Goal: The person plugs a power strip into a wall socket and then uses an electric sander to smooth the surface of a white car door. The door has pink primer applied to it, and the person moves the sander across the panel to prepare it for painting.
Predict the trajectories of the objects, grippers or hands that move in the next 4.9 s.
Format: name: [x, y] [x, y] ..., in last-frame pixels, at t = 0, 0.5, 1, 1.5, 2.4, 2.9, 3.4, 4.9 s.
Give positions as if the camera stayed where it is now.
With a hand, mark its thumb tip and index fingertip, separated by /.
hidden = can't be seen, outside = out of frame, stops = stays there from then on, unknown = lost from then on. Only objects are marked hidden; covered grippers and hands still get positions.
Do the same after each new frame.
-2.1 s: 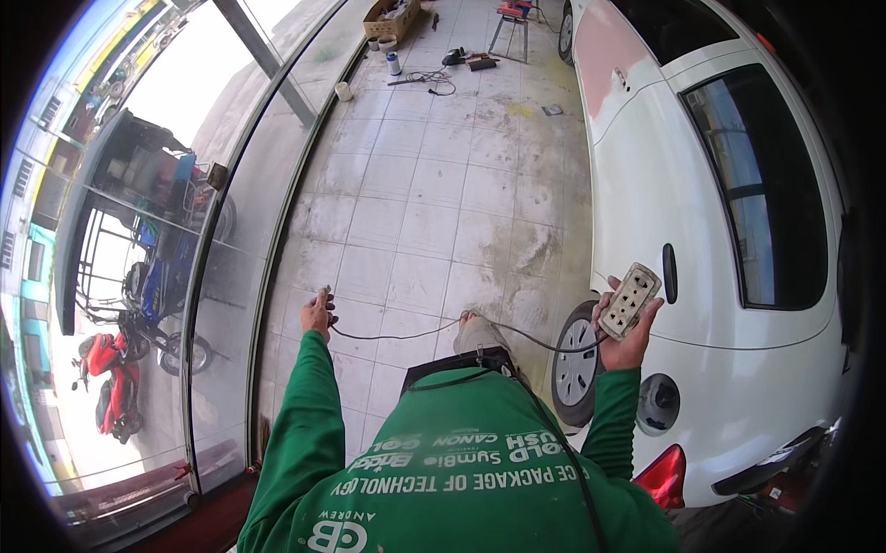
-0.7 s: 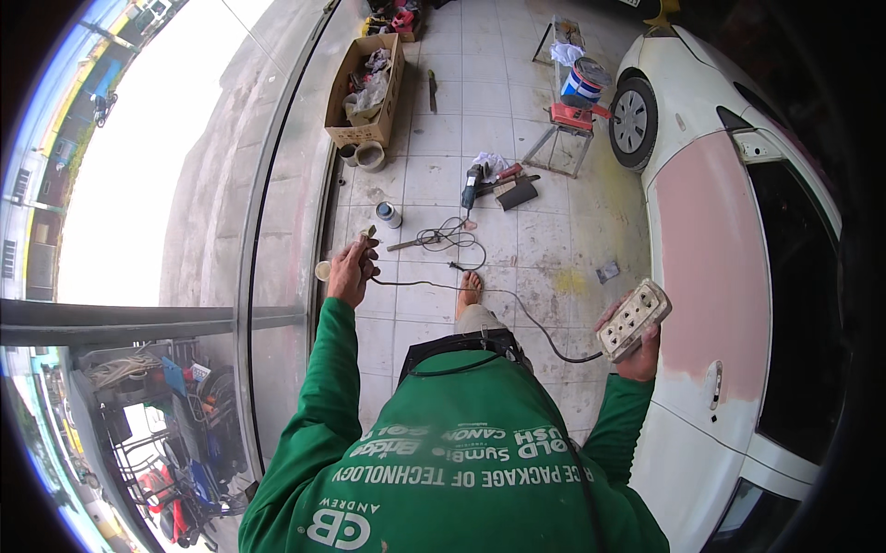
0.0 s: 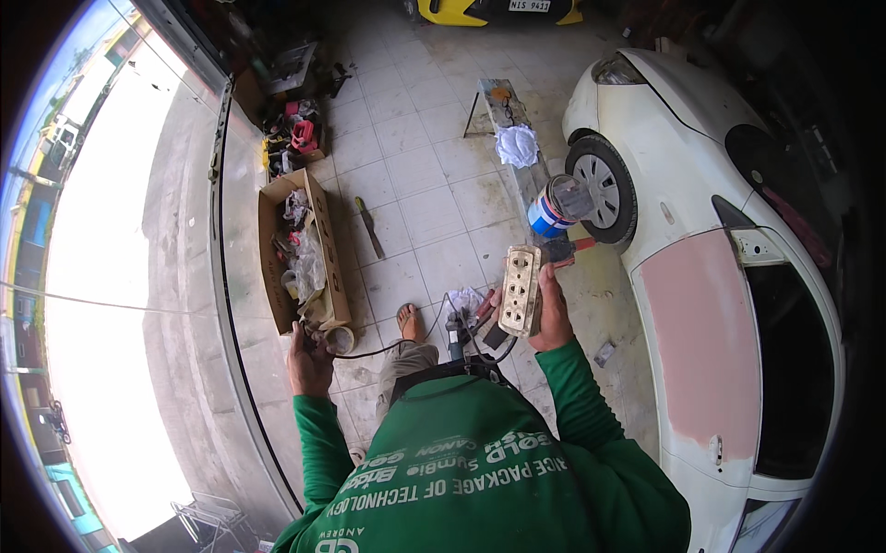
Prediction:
beige power strip with black cord: [519, 290] [518, 127] [483, 24] [483, 9] [540, 34] [545, 77] [528, 89] [534, 97]
left hand: [293, 325]/[312, 325] [349, 69]/[356, 78] outside/[391, 6] outside [542, 20]/[542, 21] [570, 84]/[571, 84] [578, 117]/[588, 125] [545, 97]/[555, 105]
right hand: [548, 264]/[510, 257] [548, 115]/[528, 111] [504, 18]/[485, 19] [503, 11]/[501, 11] [556, 39]/[552, 42] [558, 88]/[555, 85] [539, 99]/[537, 100] [546, 98]/[545, 106]

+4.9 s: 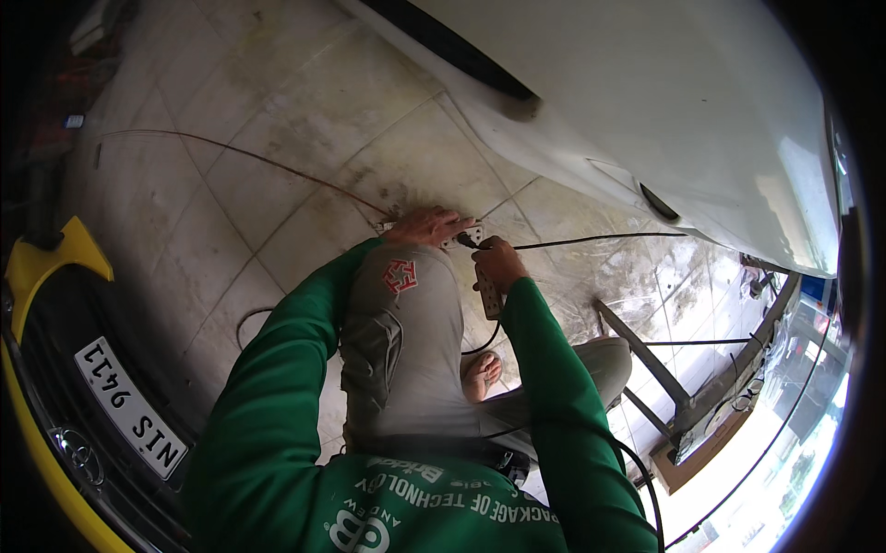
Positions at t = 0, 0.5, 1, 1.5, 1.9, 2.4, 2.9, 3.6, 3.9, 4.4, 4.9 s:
beige power strip with black cord: [490, 292] [496, 294] [549, 303] [548, 308] [545, 303] [543, 298] [544, 311] [539, 307] [546, 305] [543, 272] [560, 283]
beige power strip with orange cord: [446, 232] [421, 235] [284, 235] [284, 235] [284, 235] [329, 197] [347, 191] [355, 193] stops
left hand: [446, 253]/[471, 221] [454, 239]/[461, 220] [375, 229]/[357, 230] [372, 203]/[356, 214] [350, 196]/[345, 189] [355, 193]/[354, 191] [352, 180]/[354, 179] [369, 166]/[355, 150] [548, 272]/[538, 214] [548, 248]/[561, 250] [557, 251]/[576, 257]
right hand: [475, 255]/[482, 248] [486, 251]/[487, 254] [547, 262]/[545, 270] [548, 267]/[546, 271] [547, 261]/[545, 266] [557, 252]/[548, 255] [562, 266]/[551, 265] [581, 264]/[556, 256] [599, 268]/[571, 253] [607, 287]/[607, 279] [587, 293]/[596, 291]

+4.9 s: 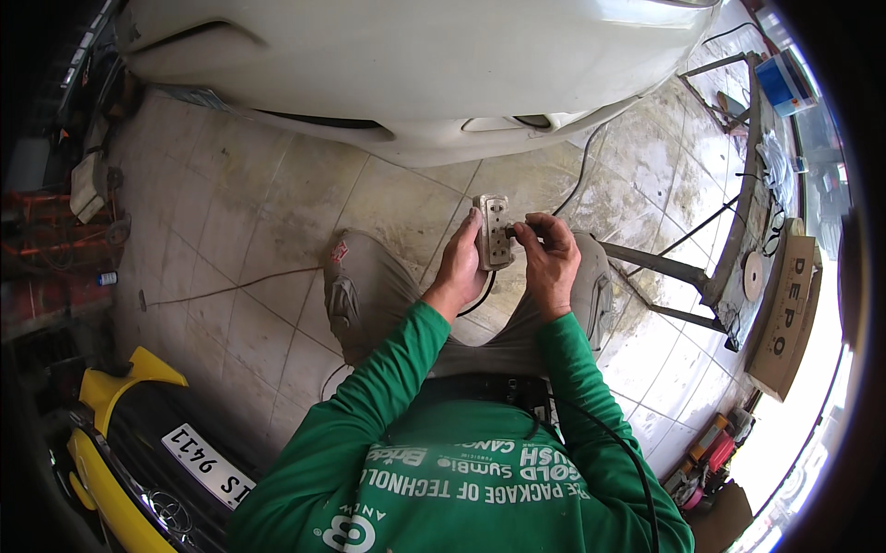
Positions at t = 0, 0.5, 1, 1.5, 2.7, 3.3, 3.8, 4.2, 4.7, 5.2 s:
beige power strip with black cord: [494, 232] [504, 234] [494, 229] hidden hidden [699, 20] [710, 104] hidden hidden hidden
left hand: [472, 209]/[499, 206] [496, 215]/[510, 213] [489, 222]/[515, 218] [612, 402]/[596, 387] unknown
right hand: [518, 227]/[528, 221] [518, 232]/[525, 233] [547, 225]/[545, 208] unknown

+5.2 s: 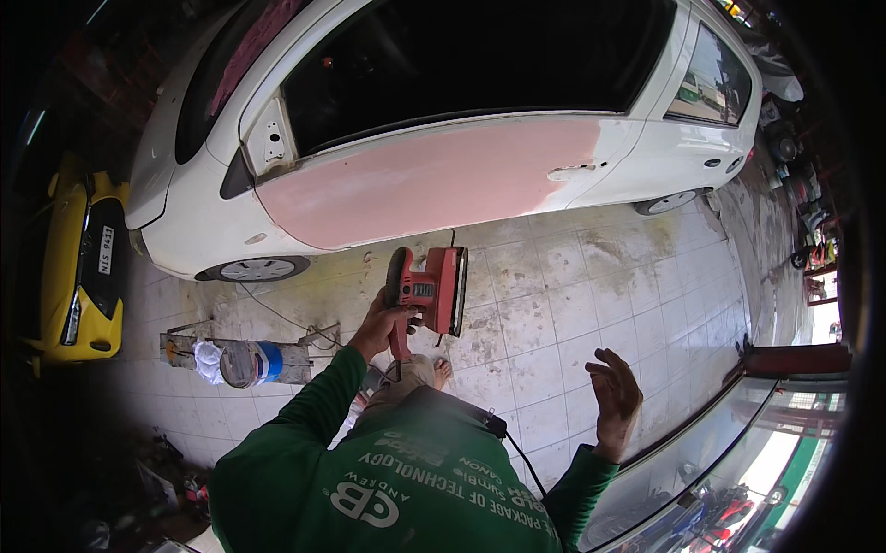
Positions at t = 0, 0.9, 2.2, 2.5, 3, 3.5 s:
red electric sander: [426, 290] [466, 225] [576, 184] [578, 167] [524, 173] [539, 168]
left hand: [411, 312]/[409, 291] [483, 242]/[462, 240] [602, 187]/[581, 199] [600, 172]/[586, 184] [546, 179]/[535, 189] [559, 169]/[547, 182]
right hand: [589, 374]/[603, 347] [531, 106]/[518, 93] [489, 114]/[485, 119] stops

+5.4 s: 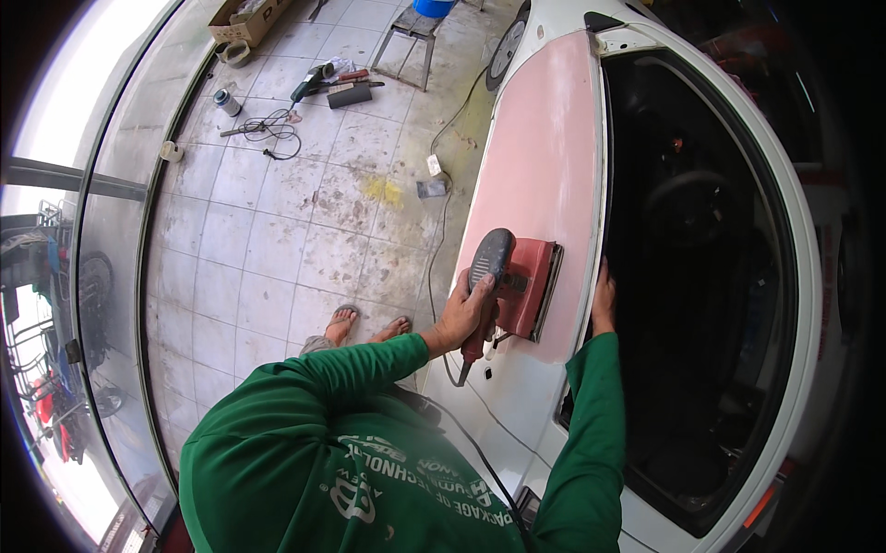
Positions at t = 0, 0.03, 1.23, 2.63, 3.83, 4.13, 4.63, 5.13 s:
red electric sander: [512, 285] [514, 275] [531, 246] [541, 212] [515, 289] [513, 281] [519, 215] [518, 285]
left hand: [490, 276]/[489, 281] [493, 262]/[492, 269] [514, 225]/[506, 235] [525, 185]/[527, 205] [492, 291]/[487, 283] [495, 275]/[490, 277] [504, 191]/[501, 207] [502, 277]/[494, 281]

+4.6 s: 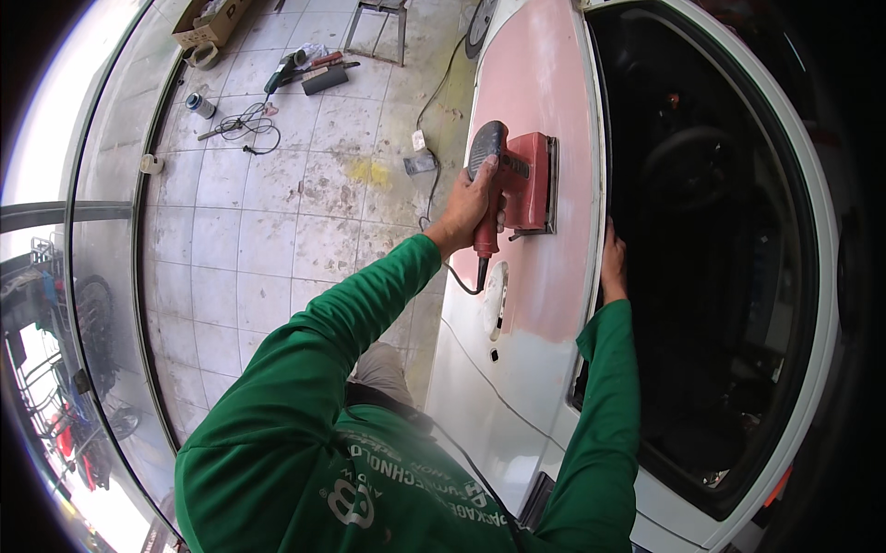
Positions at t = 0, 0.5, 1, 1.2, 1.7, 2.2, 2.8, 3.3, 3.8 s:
red electric sander: [512, 182] [518, 260] [523, 99] [521, 69] [522, 86] [525, 5] stops
left hand: [494, 158]/[491, 176] [500, 253]/[492, 257] [502, 69]/[509, 96] [502, 42]/[511, 68] [515, 80]/[504, 91] outside/[512, 10] outside/[512, 9] outside/[518, 2] outside/[512, 7]
right hand: [608, 215]/[594, 226] [605, 218]/[590, 229] [599, 230]/[589, 235] [602, 248]/[589, 256] [615, 102]/[608, 136] [603, 93]/[600, 124] [598, 93]/[590, 124] stops

